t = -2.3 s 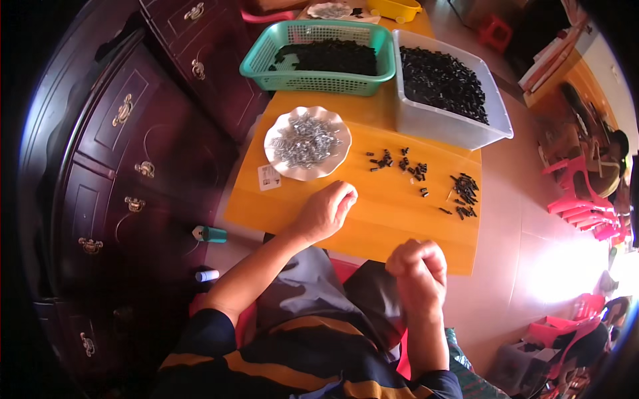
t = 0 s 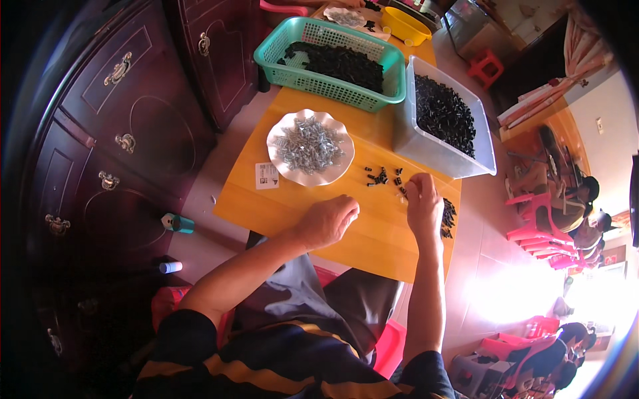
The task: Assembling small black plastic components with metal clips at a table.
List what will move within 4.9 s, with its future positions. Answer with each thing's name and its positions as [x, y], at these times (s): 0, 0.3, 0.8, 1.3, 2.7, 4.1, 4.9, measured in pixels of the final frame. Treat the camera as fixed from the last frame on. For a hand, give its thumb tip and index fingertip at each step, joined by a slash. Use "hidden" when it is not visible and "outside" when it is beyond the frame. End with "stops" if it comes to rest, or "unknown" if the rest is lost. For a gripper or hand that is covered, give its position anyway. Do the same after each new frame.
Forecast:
left hand: [356, 215]/[352, 213] [355, 215]/[354, 213] [387, 233]/[393, 231] [387, 234]/[396, 230] [373, 183]/[380, 172] [388, 234]/[408, 219] [375, 200]/[382, 181]
right hand: [409, 186]/[412, 184] [402, 229]/[396, 223] [405, 237]/[400, 234] [396, 241]/[391, 240] [393, 236]/[389, 232] [398, 238]/[395, 236] [398, 239]/[395, 238]

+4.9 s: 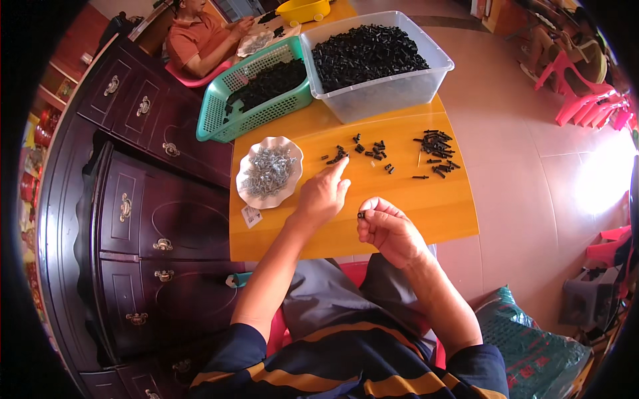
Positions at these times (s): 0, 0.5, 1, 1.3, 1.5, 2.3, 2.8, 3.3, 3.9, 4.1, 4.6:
small black plastic plunger: hidden hidden [348, 177] [345, 180] [345, 185] [352, 215] [352, 216] [360, 227] [355, 227] stops
left hand: [346, 181]/[344, 159] [348, 187]/[345, 171] [347, 181]/[345, 176] [343, 181]/[340, 180] [340, 187]/[339, 186] [346, 216]/[347, 214] [347, 217]/[348, 212] [361, 237]/[362, 207] [361, 234]/[359, 213] [360, 232]/[356, 212] [358, 228]/[356, 210]
right hand: [370, 210]/[365, 211] [372, 207]/[367, 208] [372, 207]/[366, 206] [372, 206]/[366, 206] [370, 207]/[365, 207] [364, 212]/[361, 212] [365, 212]/[358, 212] [370, 208]/[354, 218] [368, 212]/[349, 222] [367, 213]/[350, 223] [368, 211]/[350, 216]

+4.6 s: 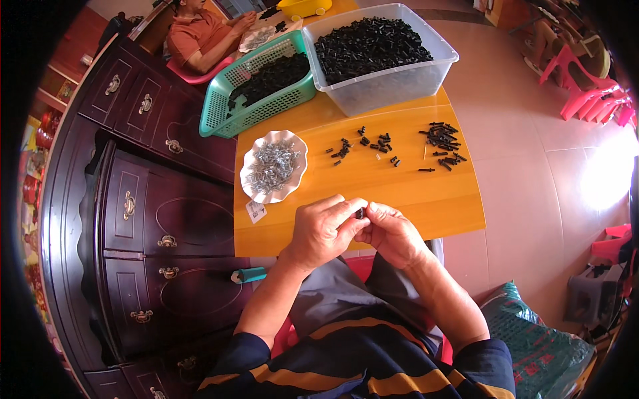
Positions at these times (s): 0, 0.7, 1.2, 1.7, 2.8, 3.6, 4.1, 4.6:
left hand: [364, 222]/[362, 204] [309, 173]/[315, 169] [347, 146]/[344, 142] [355, 143]/[350, 143] [337, 209]/[332, 211] [340, 203]/[335, 203] [343, 201]/[339, 202] [336, 206]/[331, 207]
right hand: [374, 205]/[356, 210] [372, 204]/[370, 209] [362, 209]/[361, 215] [361, 210]/[358, 217] outside unknown

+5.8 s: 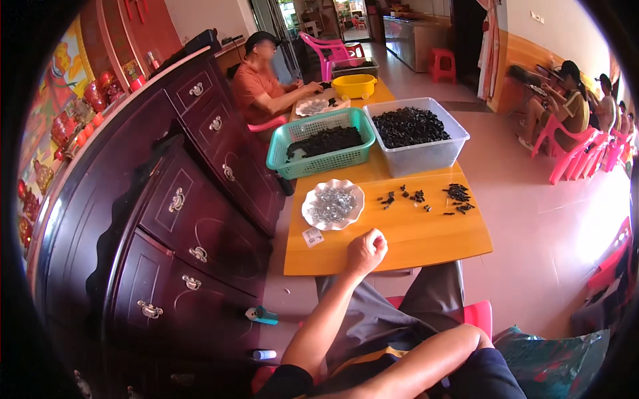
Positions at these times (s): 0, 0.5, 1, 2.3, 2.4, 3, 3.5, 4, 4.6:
small black plastic housing: hidden hidden hidden [405, 242] [404, 242] [410, 243] [413, 240] [414, 240] [420, 233]
small black plastic plunger: hidden hidden hidden [383, 209] [383, 209] [383, 209] [383, 209] [383, 209] [396, 217]
left hand: [384, 240]/[380, 240] [384, 242]/[380, 241] [384, 244]/[379, 243] [393, 240]/[393, 233] [394, 240]/[394, 233] [404, 240]/[404, 232] [409, 241]/[406, 236] [394, 231]/[391, 227] [383, 217]/[381, 216]
right hand: outside [399, 203]/[396, 198] [397, 205]/[395, 198] [409, 240]/[406, 239] [408, 241]/[406, 240] [415, 242]/[413, 241] [417, 241]/[414, 240] [420, 239]/[415, 238] [427, 233]/[422, 231]

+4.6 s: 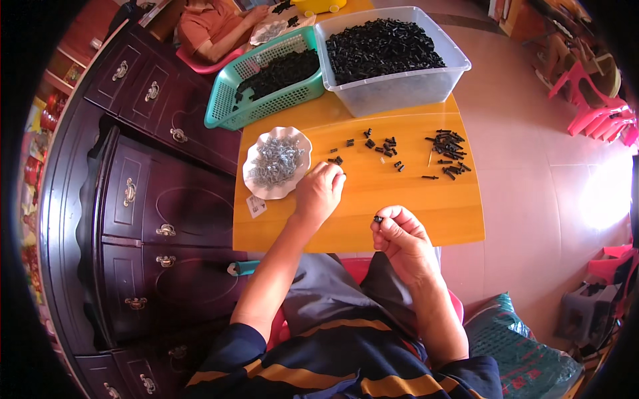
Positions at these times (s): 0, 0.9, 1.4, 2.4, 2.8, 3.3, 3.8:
small black plastic housing: [378, 219] [371, 226] [367, 229] [371, 237] [369, 241] [365, 238] [363, 235]
small black plastic plunger: [348, 190] [366, 226] [364, 228] [366, 245] [369, 252] [365, 246] [364, 241]
left hand: [343, 176]/[340, 175] [361, 228]/[358, 223] [360, 232]/[355, 228] [368, 253]/[370, 230] [375, 260]/[378, 228] [368, 251]/[371, 228] [363, 244]/[367, 224]
right hand: [387, 220]/[382, 216] [379, 226]/[374, 221] [371, 233]/[373, 228] [385, 233]/[366, 237] [383, 236]/[359, 244] [382, 230]/[365, 241] [394, 213]/[381, 216]

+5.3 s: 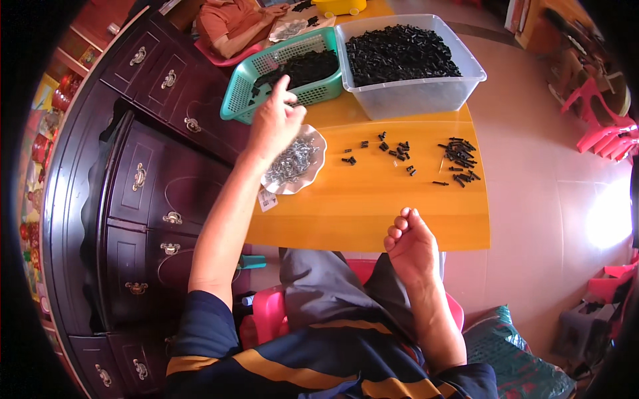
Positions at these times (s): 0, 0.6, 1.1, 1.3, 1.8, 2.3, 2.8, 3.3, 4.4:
small black plastic housing: [383, 147] [383, 147] [382, 158] [376, 172] [377, 180] [390, 215] [412, 212] [398, 217] [388, 220]
left hand: [300, 106]/[287, 77] [382, 157]/[383, 143] [379, 162]/[371, 159] [375, 174]/[367, 168] [374, 182]/[369, 178] [382, 217]/[384, 211] [380, 206]/[383, 200] [390, 185]/[393, 177] [366, 211]/[368, 208]

